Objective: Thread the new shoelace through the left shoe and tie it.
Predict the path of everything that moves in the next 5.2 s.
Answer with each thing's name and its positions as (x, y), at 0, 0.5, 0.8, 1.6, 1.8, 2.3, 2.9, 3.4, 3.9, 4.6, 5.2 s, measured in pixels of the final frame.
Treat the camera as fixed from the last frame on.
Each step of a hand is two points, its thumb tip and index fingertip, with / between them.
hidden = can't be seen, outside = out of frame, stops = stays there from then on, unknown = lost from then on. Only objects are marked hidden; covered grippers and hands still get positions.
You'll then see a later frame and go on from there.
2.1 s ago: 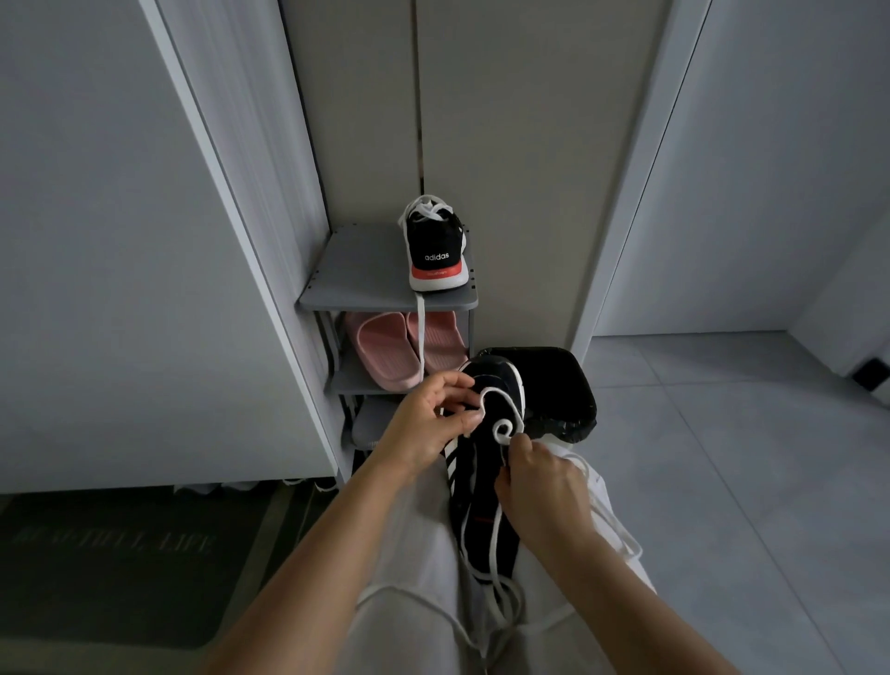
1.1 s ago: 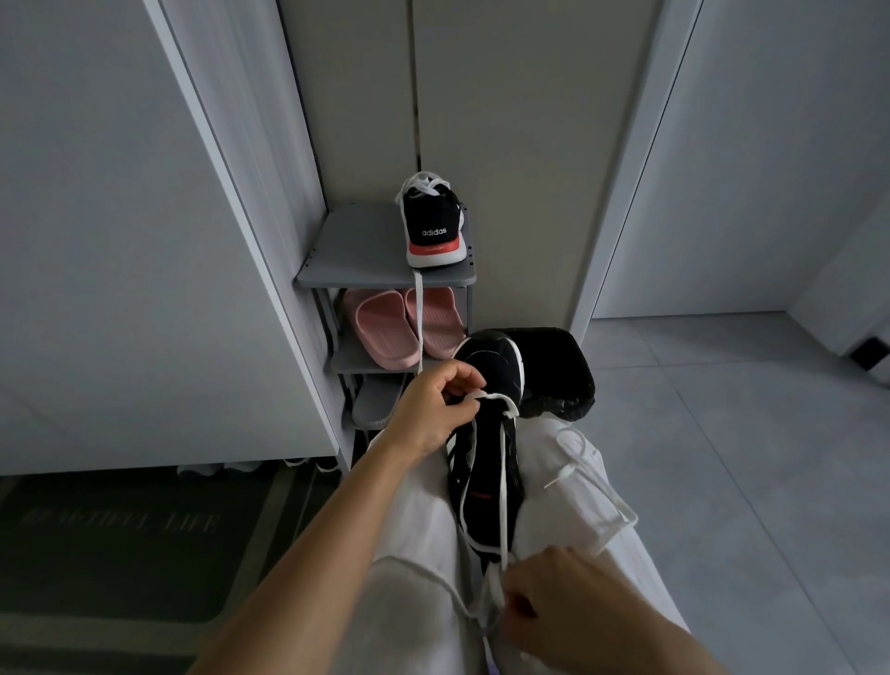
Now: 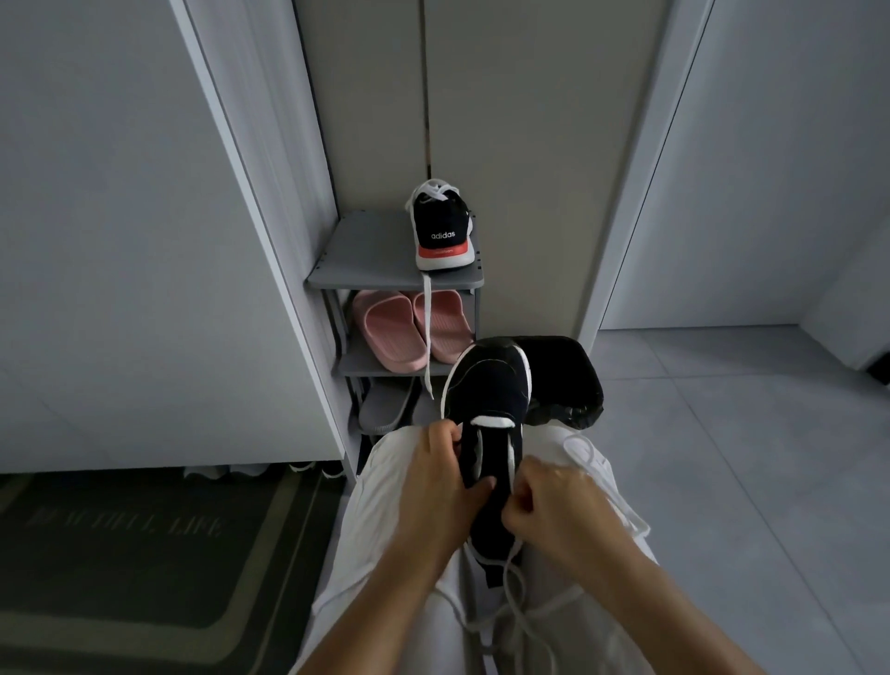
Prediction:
white shoelace: (495, 425) (501, 440) (501, 441) (523, 461) (510, 441) (493, 420) (490, 419) (489, 418) (494, 415) (505, 398) (497, 417)
left hand: (493, 471)/(465, 432) (475, 491)/(466, 471) (480, 495)/(468, 456) (484, 412)/(498, 400) (485, 352)/(505, 343) (389, 339)/(412, 349) (391, 396)/(414, 402) (432, 457)/(417, 457) (484, 418)/(475, 414) (485, 432)/(467, 437) (483, 442)/(478, 451)
right hand: (508, 480)/(524, 494) (506, 488)/(512, 487) (501, 468)/(510, 503) (511, 426)/(487, 442) (506, 380)/(480, 390) (568, 363)/(554, 392) (585, 381)/(556, 399) (565, 445)/(587, 463) (499, 421)/(502, 404) (497, 433)/(526, 432) (463, 533)/(474, 547)

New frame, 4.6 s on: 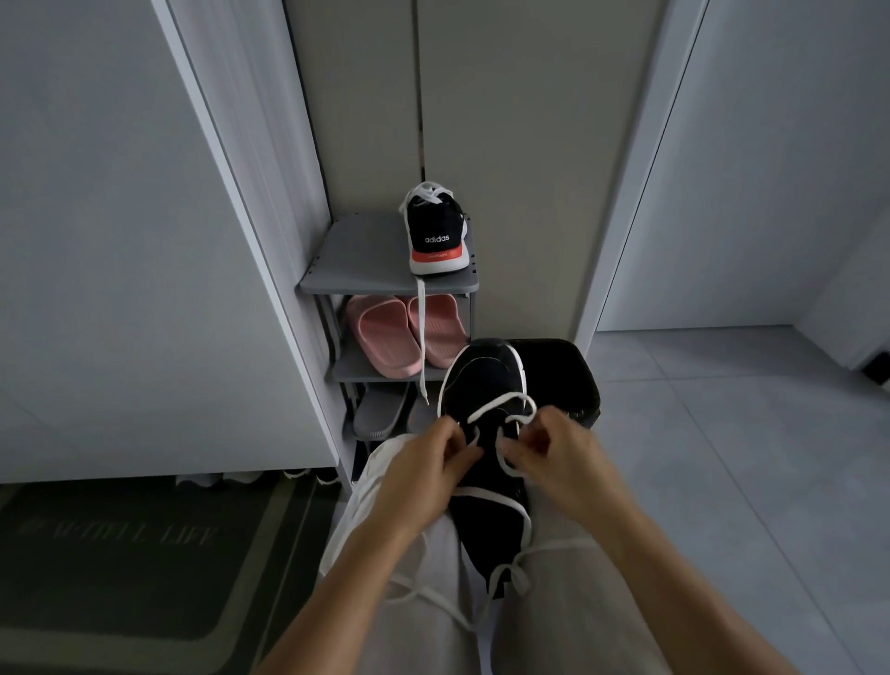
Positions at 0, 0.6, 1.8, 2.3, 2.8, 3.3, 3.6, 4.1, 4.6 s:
white shoelace: (501, 406) (492, 426) (484, 459) (480, 442) (484, 432) (486, 434) (491, 433) (487, 431) (496, 436)
left hand: (480, 441)/(462, 446) (479, 451)/(473, 460) (440, 462)/(458, 484) (448, 472)/(459, 483) (307, 449)/(315, 456) (342, 433)/(343, 436) (609, 530)/(586, 511) (525, 474)/(516, 491) (461, 499)/(466, 507)
right hand: (493, 442)/(522, 441) (458, 547)/(470, 560) (402, 581)/(394, 613) (487, 473)/(493, 473) (599, 421)/(588, 453) (571, 441)/(568, 474) (581, 367)/(566, 411) (528, 431)/(521, 459) (630, 434)/(647, 465)

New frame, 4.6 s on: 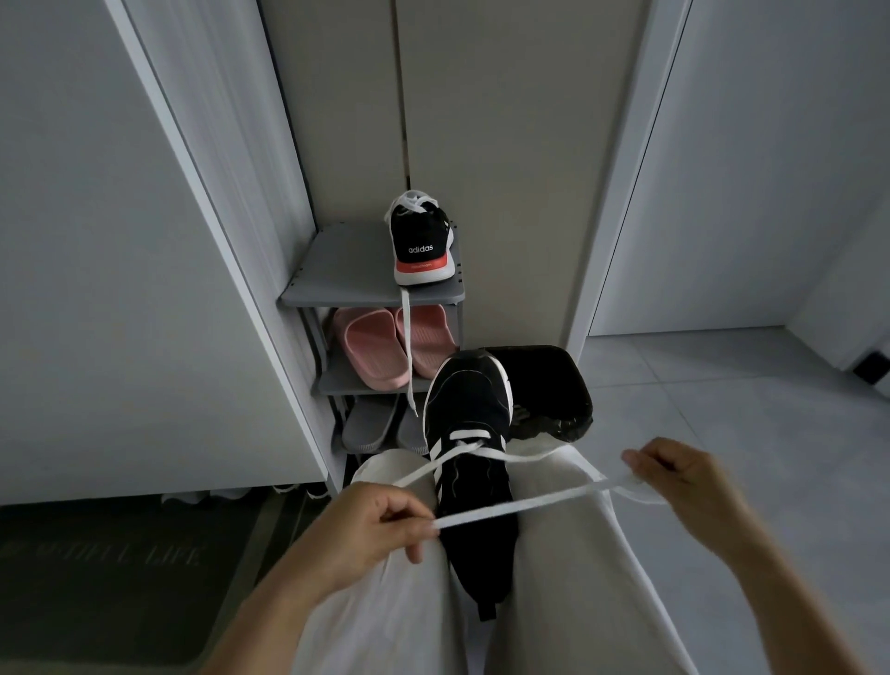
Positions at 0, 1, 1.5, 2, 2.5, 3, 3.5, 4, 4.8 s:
white shoelace: (481, 452) (482, 450) (486, 443) (481, 434) (484, 440) (474, 448) (476, 446) (470, 449) (466, 452)
left hand: (445, 521)/(450, 529) (497, 476)/(489, 491) (467, 436)/(473, 438) (479, 449)/(492, 437) (476, 453)/(490, 456) (336, 513)/(331, 519) (463, 480)/(458, 456) (297, 525)/(296, 525) (390, 493)/(392, 497)
right hand: (619, 447)/(637, 480) (495, 495)/(492, 486) (508, 451)/(504, 452) (506, 435)/(506, 440) (496, 449)/(491, 450) (548, 472)/(537, 467) (532, 463)/(539, 456) (541, 466)/(534, 464) (544, 491)/(533, 447)

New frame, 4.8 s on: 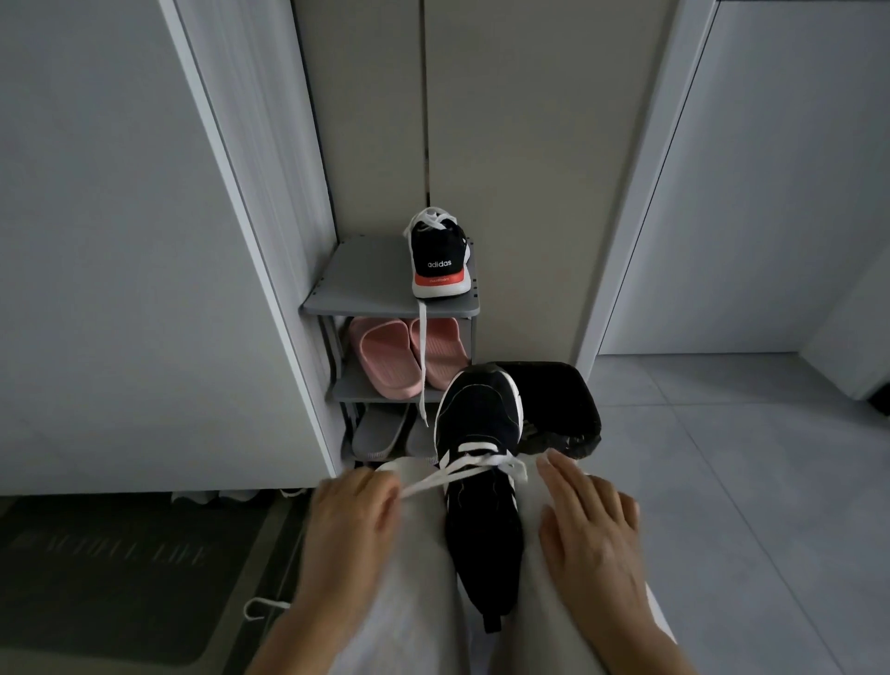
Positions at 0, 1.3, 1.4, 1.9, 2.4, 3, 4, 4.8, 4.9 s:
white shoelace: (478, 462) (490, 450) (491, 447) (492, 446) (479, 459) (478, 455) (473, 442) (408, 423) (403, 449)
black sneaker with white stripes: (481, 488) (494, 486) (495, 485) (499, 484) (490, 487) (475, 483) (484, 461) stops
left hand: (403, 498)/(405, 502) (495, 470)/(490, 474) (492, 464)/(489, 463) (501, 458)/(499, 459) (469, 488)/(473, 498) (435, 475)/(436, 469) (429, 404)/(449, 424) (420, 423)/(444, 441) (383, 366)/(412, 374)
right hand: (554, 504)/(543, 461) (511, 457)/(510, 456) (508, 453)/(510, 453) (505, 457)/(503, 457) (499, 468)/(503, 461) (485, 491)/(471, 464) (384, 509)/(364, 511) (425, 411)/(392, 462) (413, 454)/(380, 495)

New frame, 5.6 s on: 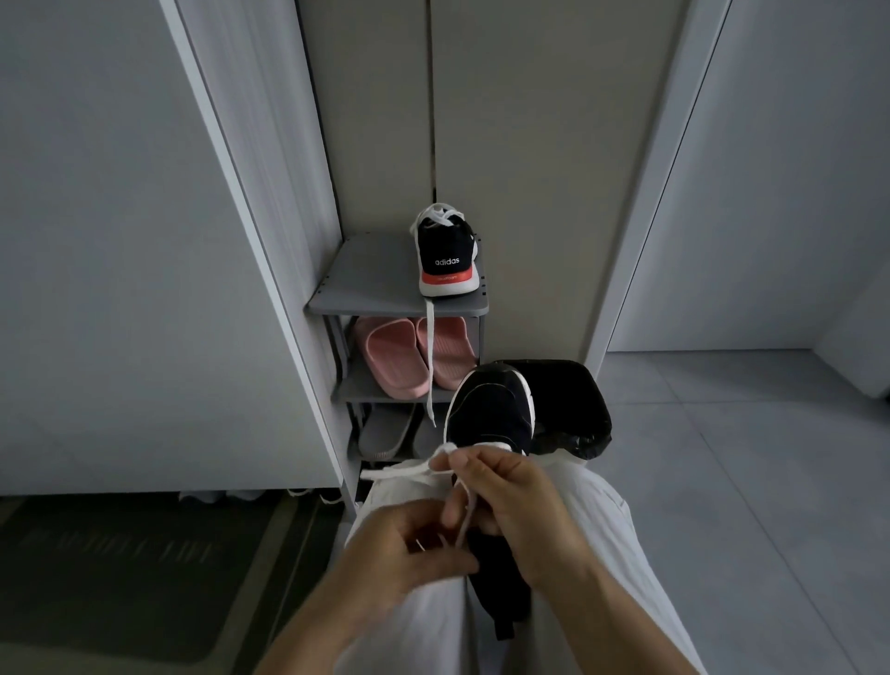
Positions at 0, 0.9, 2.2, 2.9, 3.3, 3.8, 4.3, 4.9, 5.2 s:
white shoelace: (445, 462) (444, 480) (480, 457) (482, 457) (484, 456) (487, 465) stops
black sneaker with white stripes: (492, 438) (492, 438) (485, 480) (486, 482) (485, 483) (494, 492) stops
left hand: (479, 554)/(478, 548) (376, 452)/(357, 444) (460, 455)/(464, 460) (463, 455)/(468, 465) (468, 454)/(469, 452) (432, 474)/(431, 439) (434, 466)/(444, 423) (431, 470)/(432, 459) (410, 473)/(405, 458)
right hand: (450, 448)/(429, 467) (468, 496)/(459, 503) (476, 473)/(468, 466) (484, 471)/(473, 466) (486, 469)/(478, 474) (670, 495)/(666, 503) (505, 486)/(517, 476) (542, 493)/(547, 470) (602, 500)/(611, 520)

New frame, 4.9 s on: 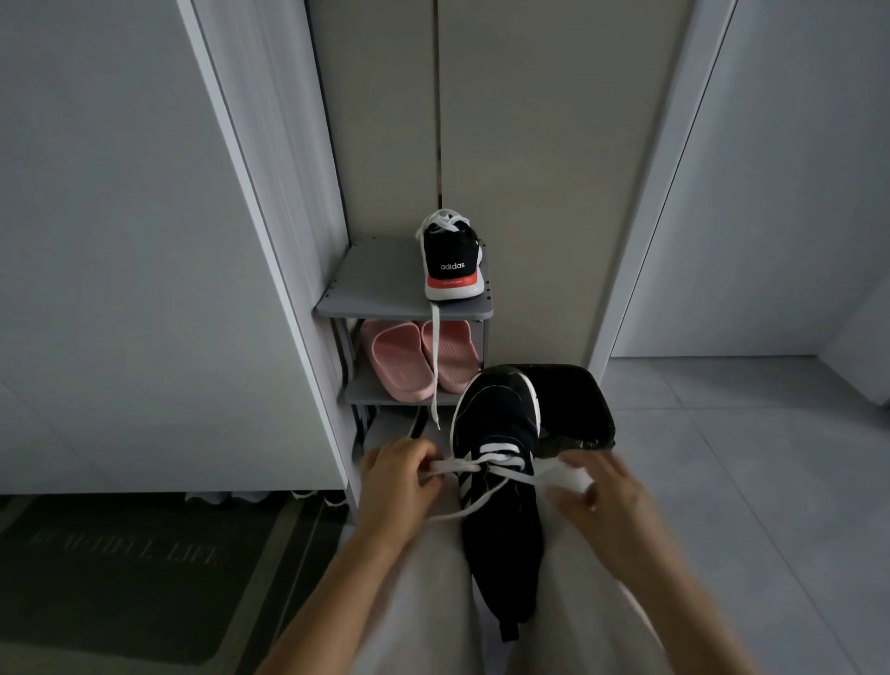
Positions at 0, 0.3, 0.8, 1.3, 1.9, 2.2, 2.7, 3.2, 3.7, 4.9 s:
left hand: (436, 471)/(437, 460) (415, 473)/(411, 458) (449, 493)/(440, 472) (467, 461)/(462, 453) (482, 469)/(480, 459) (486, 483)/(478, 484) (476, 487)/(467, 492) (472, 521)/(459, 519) (452, 504)/(446, 513) (641, 435)/(649, 429)
right hand: (545, 494)/(550, 471) (606, 501)/(614, 521) (532, 496)/(540, 503) (539, 487)/(544, 479) (569, 547)/(582, 573) (612, 551)/(635, 577) (543, 506)/(559, 542) (564, 512)/(574, 536) (597, 494)/(594, 504) (591, 481)/(604, 522)

